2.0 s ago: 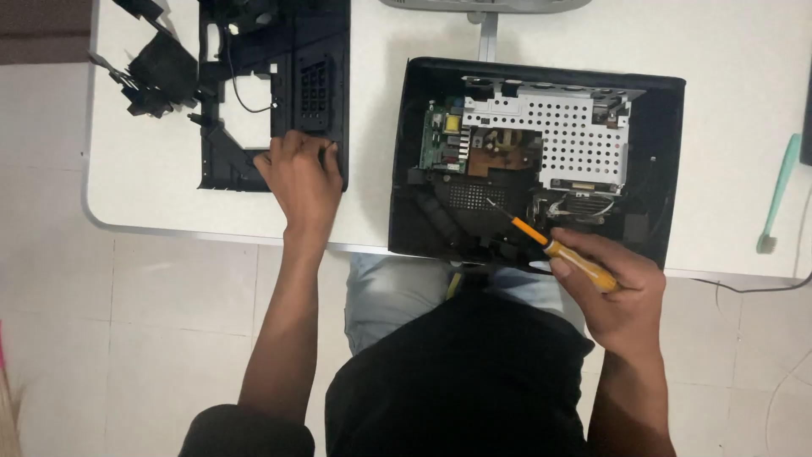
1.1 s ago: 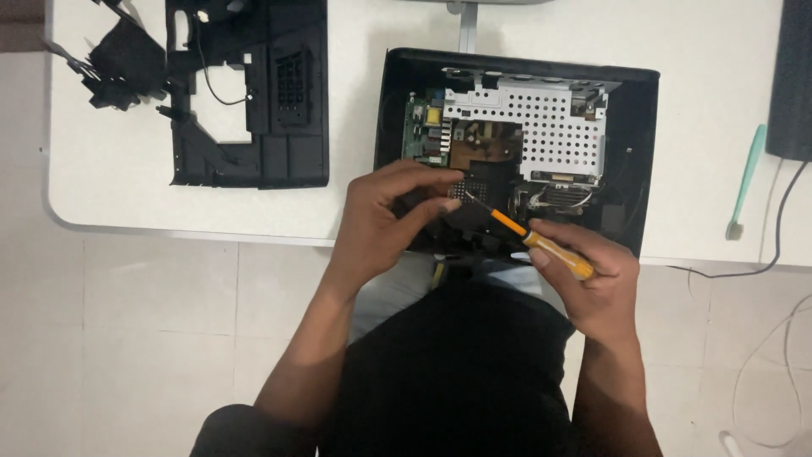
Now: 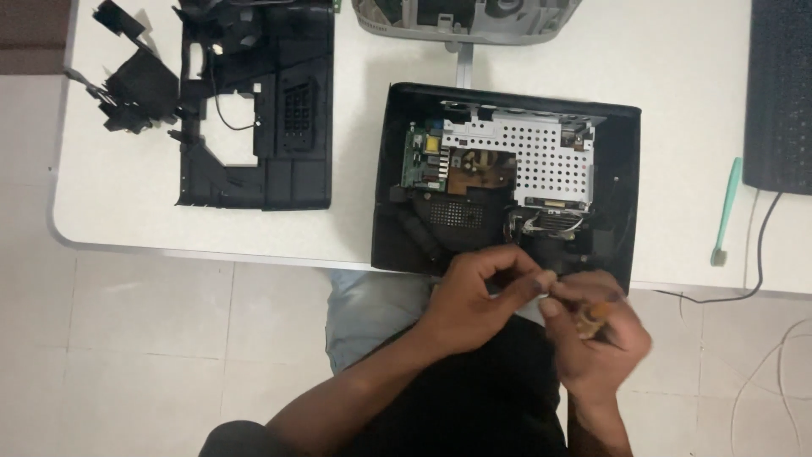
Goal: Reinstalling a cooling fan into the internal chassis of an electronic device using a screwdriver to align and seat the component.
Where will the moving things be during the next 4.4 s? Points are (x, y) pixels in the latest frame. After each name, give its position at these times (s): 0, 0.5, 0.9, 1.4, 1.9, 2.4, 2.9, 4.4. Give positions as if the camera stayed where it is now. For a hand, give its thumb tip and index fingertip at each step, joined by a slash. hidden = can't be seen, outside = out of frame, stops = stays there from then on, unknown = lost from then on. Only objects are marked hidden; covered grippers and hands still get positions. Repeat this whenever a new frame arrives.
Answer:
orange-handled screwdriver: (593, 317) (577, 309) (558, 313) (572, 299) (599, 289) (605, 289) (622, 278) (634, 274)
small black plastic fan housing: (133, 84) (133, 84) (133, 84) (133, 84) (133, 84) (133, 84) (132, 93) (101, 93)
left hand: (548, 277)/(541, 289) (534, 282)/(514, 310) (519, 276)/(501, 313) (453, 265)/(457, 270) (357, 171)/(348, 179) (295, 156)/(288, 148) (89, 101)/(104, 100) (91, 124)/(93, 123)
right hand: (547, 295)/(557, 289) (544, 294)/(540, 297) (525, 297)/(522, 296) (527, 296)/(536, 282) (569, 263)/(574, 265) (572, 261)/(573, 264) (583, 262)/(590, 258) (591, 259)/(596, 254)

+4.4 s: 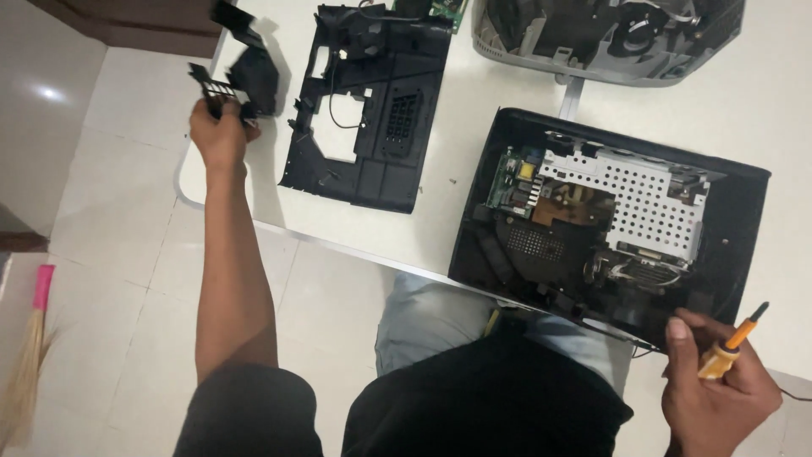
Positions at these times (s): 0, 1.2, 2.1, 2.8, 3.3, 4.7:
orange-handled screwdriver: (731, 345) (723, 350) (726, 347) (730, 346) (729, 346) (679, 349)
small black plastic fan housing: (244, 79) (557, 156) (555, 237) (549, 236) (553, 242) (549, 247)
left hand: (228, 103)/(229, 103) (505, 189)/(504, 181) (541, 213)/(561, 200) (527, 211)/(543, 191) (535, 211)/(546, 199) (532, 215)/(547, 206)
right hand: (680, 318)/(686, 314) (677, 323)/(679, 318) (680, 318)/(679, 316) (682, 317)/(681, 317) (682, 317)/(682, 314) (636, 318)/(652, 321)

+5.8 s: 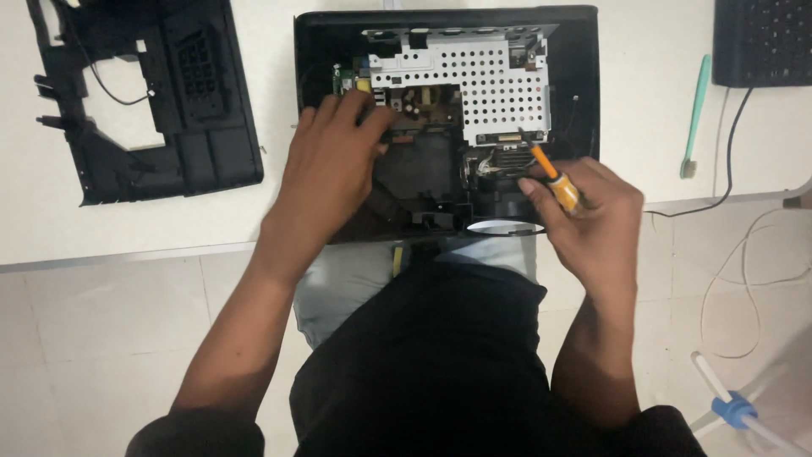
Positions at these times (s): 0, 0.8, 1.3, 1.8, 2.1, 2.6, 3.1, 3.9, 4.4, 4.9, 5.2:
orange-handled screwdriver: (553, 176) (543, 174) (553, 175) (564, 220) (543, 215) (572, 201) (562, 210) (560, 209) (531, 248) (478, 224) (473, 216)
small black plastic fan housing: (414, 173) (419, 152) (417, 154) (415, 154) (418, 154) (416, 153) (416, 155) (416, 149) (411, 172) (407, 162) (405, 162)
left hand: (375, 146)/(390, 120) (464, 206)/(469, 186) (468, 200)/(473, 186) (462, 200)/(467, 180) (465, 199)/(470, 179) (464, 201)/(470, 181) (463, 200)/(488, 166) (468, 202)/(467, 175) (369, 131)/(368, 102) (373, 160)/(377, 114) (363, 154)/(370, 118)
right hand: (522, 184)/(532, 175) (515, 186)/(533, 177) (548, 183)/(550, 184) (530, 229)/(534, 203) (519, 216)/(520, 203) (567, 204)/(563, 189) (543, 206)/(544, 187) (541, 205)/(541, 187) (509, 216)/(518, 214) (486, 227)/(471, 201) (475, 222)/(468, 199)

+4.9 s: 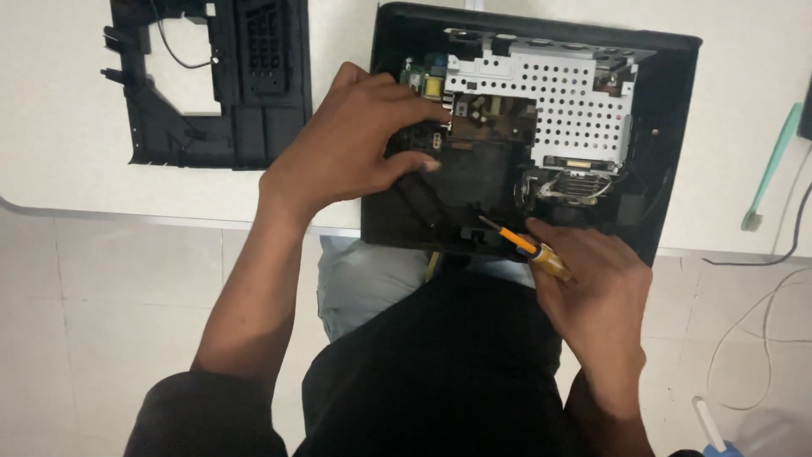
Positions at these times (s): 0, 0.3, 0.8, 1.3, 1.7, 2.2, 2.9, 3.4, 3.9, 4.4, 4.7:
orange-handled screwdriver: (533, 250) (529, 241) (526, 233) (545, 242) (545, 236) (540, 239) (540, 237) (534, 219) (613, 232) (609, 248) (618, 253)
small black plastic fan housing: (472, 175) (470, 174) (461, 176) (459, 177) (460, 178) (459, 180) (460, 180) (464, 179) (492, 173) (477, 163) (480, 162)
left hand: (437, 168)/(450, 121) (426, 160)/(440, 123) (413, 137)/(429, 118) (417, 114)/(418, 114) (420, 120)/(412, 127) (420, 115)/(416, 124) (414, 118)/(415, 126) (416, 124)/(424, 119) (470, 188)/(479, 162) (499, 217)/(499, 217) (490, 209)/(487, 222)
right hand: (541, 254)/(530, 226) (529, 247)/(527, 223) (530, 245)/(520, 226) (522, 229)/(525, 230) (530, 231)/(531, 218) (522, 227)/(523, 224) (523, 228)/(524, 240) (522, 229)/(534, 207) (582, 223)/(587, 219) (580, 226)/(586, 228) (590, 227)/(594, 227)

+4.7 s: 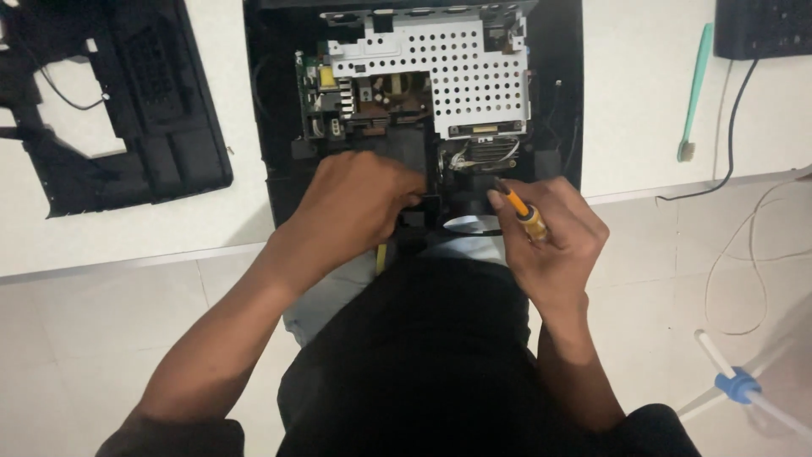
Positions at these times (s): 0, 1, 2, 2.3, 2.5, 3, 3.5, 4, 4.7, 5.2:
orange-handled screwdriver: (524, 212) (524, 211) (524, 209) (526, 208) (526, 208) (529, 209) (533, 204) (533, 201) (534, 199) (434, 191)
small black plastic fan housing: (387, 146) (390, 147) (398, 164) (401, 165) (400, 163) (392, 162) stops
left hand: (402, 192)/(403, 205) (409, 194)/(415, 199) (381, 129)/(388, 116) (348, 120)/(373, 123) (343, 127)/(365, 127) (378, 134)/(390, 101) (132, 131)/(126, 107) (179, 153)/(179, 141) (194, 165)/(200, 158) (302, 175)/(300, 158)
right hand: (495, 191)/(496, 190) (499, 189)/(501, 185) (495, 190)/(504, 191) (494, 188)/(501, 193) (493, 186)/(501, 190) (495, 185)/(495, 189) (497, 181)/(501, 189) (495, 181)/(502, 185) (499, 185)/(512, 175) (428, 205)/(457, 174)

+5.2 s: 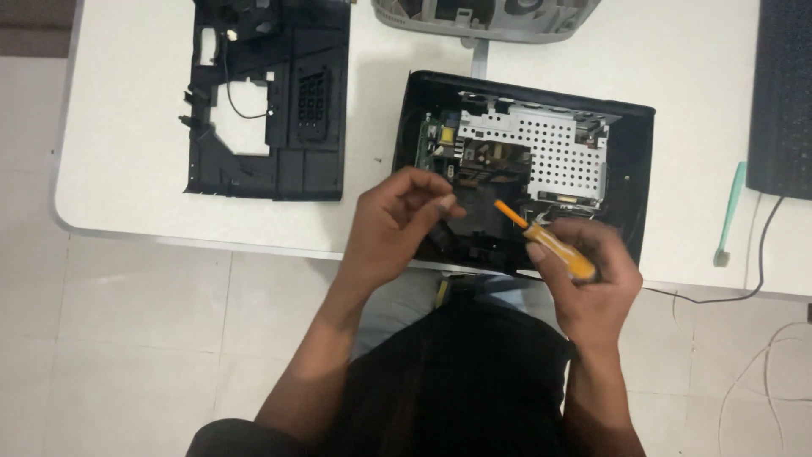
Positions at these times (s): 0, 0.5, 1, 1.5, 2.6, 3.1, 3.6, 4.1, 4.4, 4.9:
orange-handled screwdriver: (538, 236) (554, 216) (557, 220) (558, 218) (560, 223) (561, 222) (562, 220) (558, 197) (497, 166) (443, 140)
small metal screw: hidden (477, 192) (475, 188) (480, 188) (484, 190) (484, 189) (481, 182) (463, 182) hidden hidden
left hand: (447, 200)/(450, 188) (473, 189)/(480, 172) (469, 180)/(475, 176) (476, 182)/(482, 179) (482, 187)/(486, 179) (483, 187)/(487, 181) (460, 171)/(468, 160) (399, 187)/(387, 158) (398, 190)/(387, 159) (397, 194)/(411, 161)
right hand: (531, 246)/(559, 227) (573, 228)/(597, 211) (584, 233)/(603, 216) (583, 235)/(605, 220) (603, 237)/(599, 221) (605, 235)/(600, 220) (610, 236)/(607, 223) (611, 197)/(606, 193) (519, 141)/(531, 143) (427, 119)/(457, 127)

